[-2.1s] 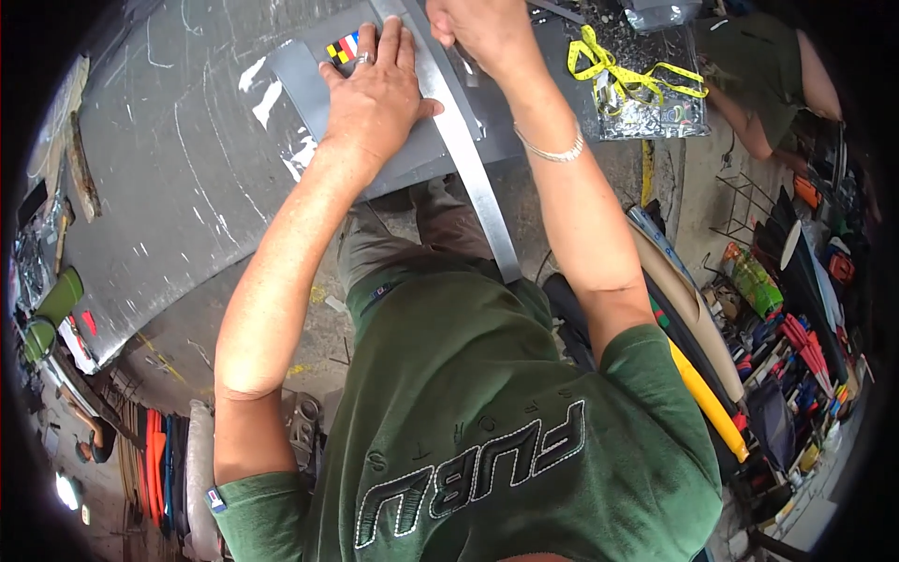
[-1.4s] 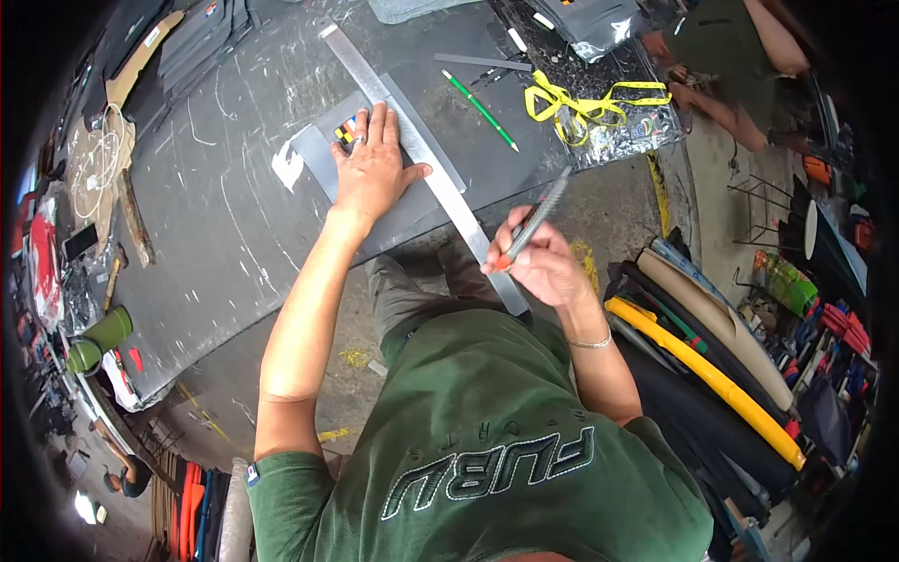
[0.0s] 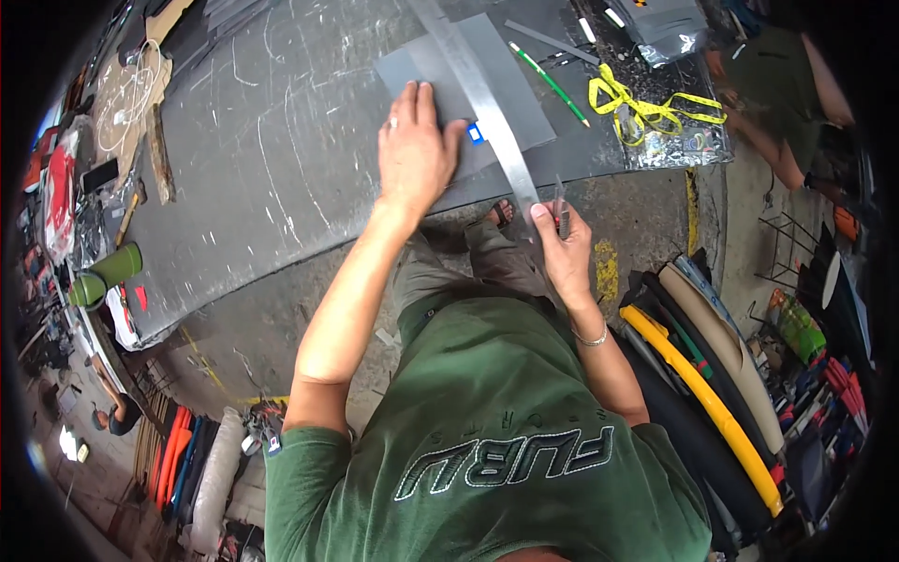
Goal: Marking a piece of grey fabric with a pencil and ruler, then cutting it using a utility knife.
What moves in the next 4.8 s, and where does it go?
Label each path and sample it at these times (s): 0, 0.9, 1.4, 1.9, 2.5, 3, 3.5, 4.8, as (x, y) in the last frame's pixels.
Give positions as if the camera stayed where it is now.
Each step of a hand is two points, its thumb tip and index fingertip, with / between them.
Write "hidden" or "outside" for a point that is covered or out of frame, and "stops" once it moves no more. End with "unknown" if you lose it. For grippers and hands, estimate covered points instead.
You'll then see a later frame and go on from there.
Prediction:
long steel ruler: (485, 108) (453, 152) (458, 153) stops
utility knife: (560, 211) (523, 228) (529, 215) (528, 193) stops
grey fabric piece with flag patch: (466, 96) (489, 102) stops
left hand: (457, 124)/(421, 86) (423, 115)/(404, 78) (427, 113)/(407, 77) (434, 121)/(408, 79) unknown
right hand: (539, 209)/(540, 215) (510, 226)/(517, 232) (514, 220)/(514, 220) (500, 202)/(504, 208) stops

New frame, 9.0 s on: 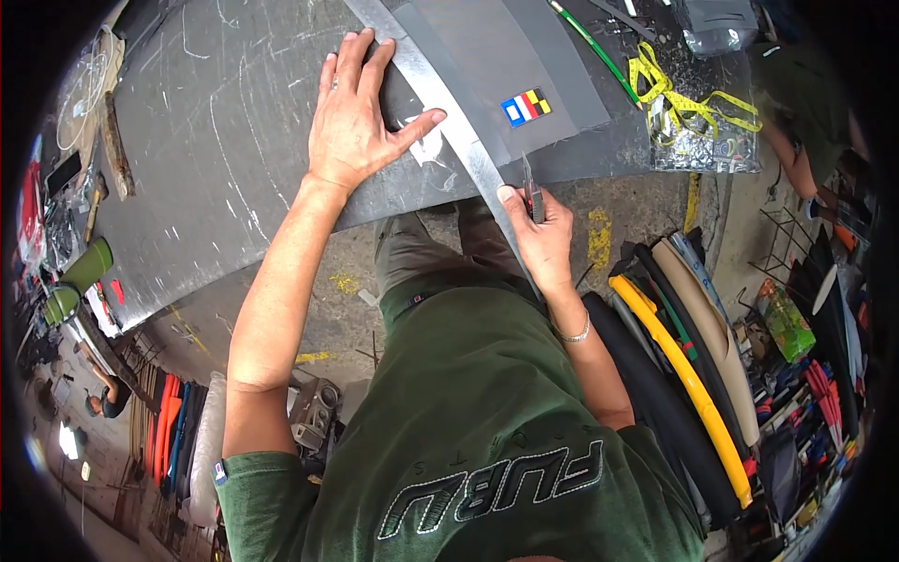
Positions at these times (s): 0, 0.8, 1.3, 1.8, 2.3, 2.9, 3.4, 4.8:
long steel ruler: (457, 129) (456, 130) (456, 130) (457, 129) (459, 131) (458, 131) (463, 134) (470, 150)
utility knife: (534, 194) (534, 195) (534, 195) (533, 190) (527, 178) (527, 175) (521, 150) (440, 64)
right hand: (508, 191)/(513, 200) (507, 190)/(513, 202) (508, 191)/(513, 199) (509, 190)/(513, 195) (506, 184)/(511, 192) (507, 182)/(511, 189) (518, 169)/(536, 123) (474, 99)/(453, 44)

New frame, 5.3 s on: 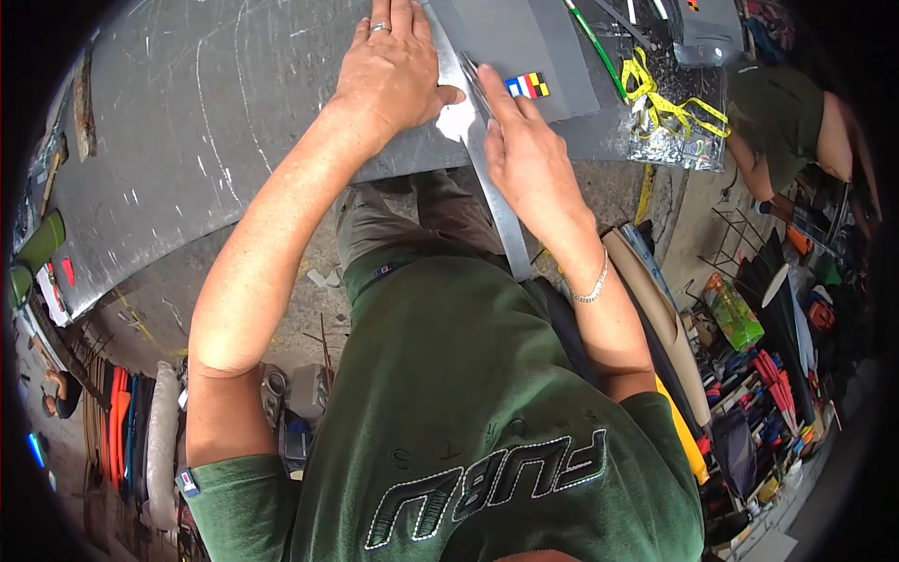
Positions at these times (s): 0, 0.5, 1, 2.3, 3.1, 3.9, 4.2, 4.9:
long steel ruler: (466, 121) (468, 123) (469, 126) (470, 130) (471, 133) (473, 131) (468, 132) (447, 93)
utility knife: (476, 87) (495, 140) (523, 172) (476, 81) (475, 86) (478, 95) (589, 174) (735, 352)
left hand: (469, 82)/outside (450, 93)/(410, 6) (450, 88)/(412, 4) (452, 84)/(413, 44) (453, 87)/(415, 55) (457, 88)/(420, 47) (456, 96)/(419, 42) (444, 91)/(405, 7)
right hand: (500, 129)/(494, 73) (518, 184)/(513, 124) (529, 199)/(530, 141) outside outside outside outside (718, 377)/(728, 357)

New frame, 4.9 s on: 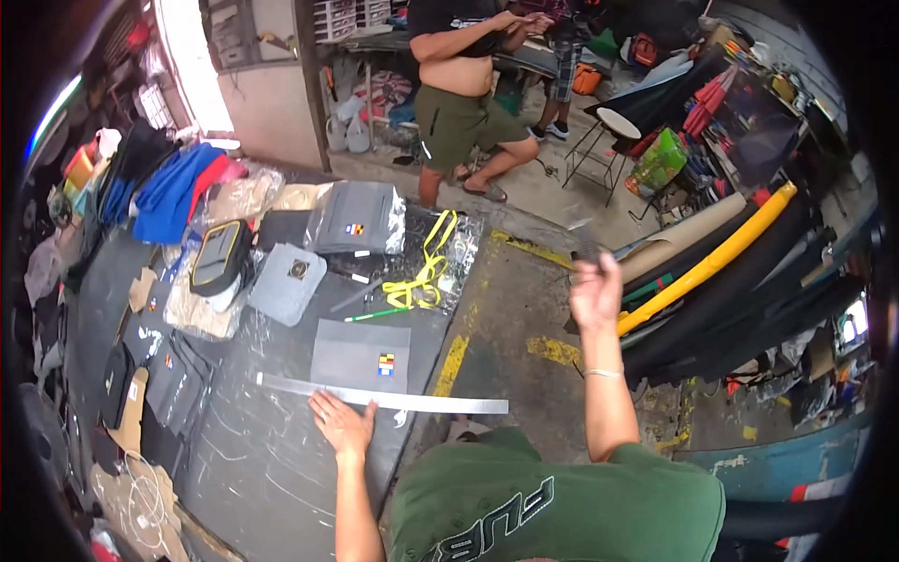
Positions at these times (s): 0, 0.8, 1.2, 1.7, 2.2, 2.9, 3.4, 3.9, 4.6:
long steel ruler: (382, 400) (356, 408) (354, 379) (398, 327) (387, 367) (377, 427) (376, 427) (377, 428) (370, 425)
utility knife: (586, 242) (434, 399) (458, 375) (499, 351) (464, 384) (433, 423) (429, 417) stops
grey fabric piece with flag patch: (361, 358) (361, 358) (349, 402) (327, 409) (336, 391) (348, 375) stops
green pencil: (375, 315) (375, 315) (330, 349) (352, 321) stops
left hand: (380, 402)/(324, 393) (375, 408)/(319, 406) (372, 444)/(340, 431) (375, 445)/(344, 433) (366, 435)/(331, 418) (361, 423)/(324, 406) (365, 422)/(326, 408) (363, 423)/(328, 408) (354, 420)/(320, 403)
right hand: (606, 258)/(593, 246) (443, 410)/(452, 399) (452, 384)/(464, 383) (488, 361)/(496, 363) (449, 391)/(461, 392) (430, 434)/(435, 432) (424, 431)/(428, 433) stops

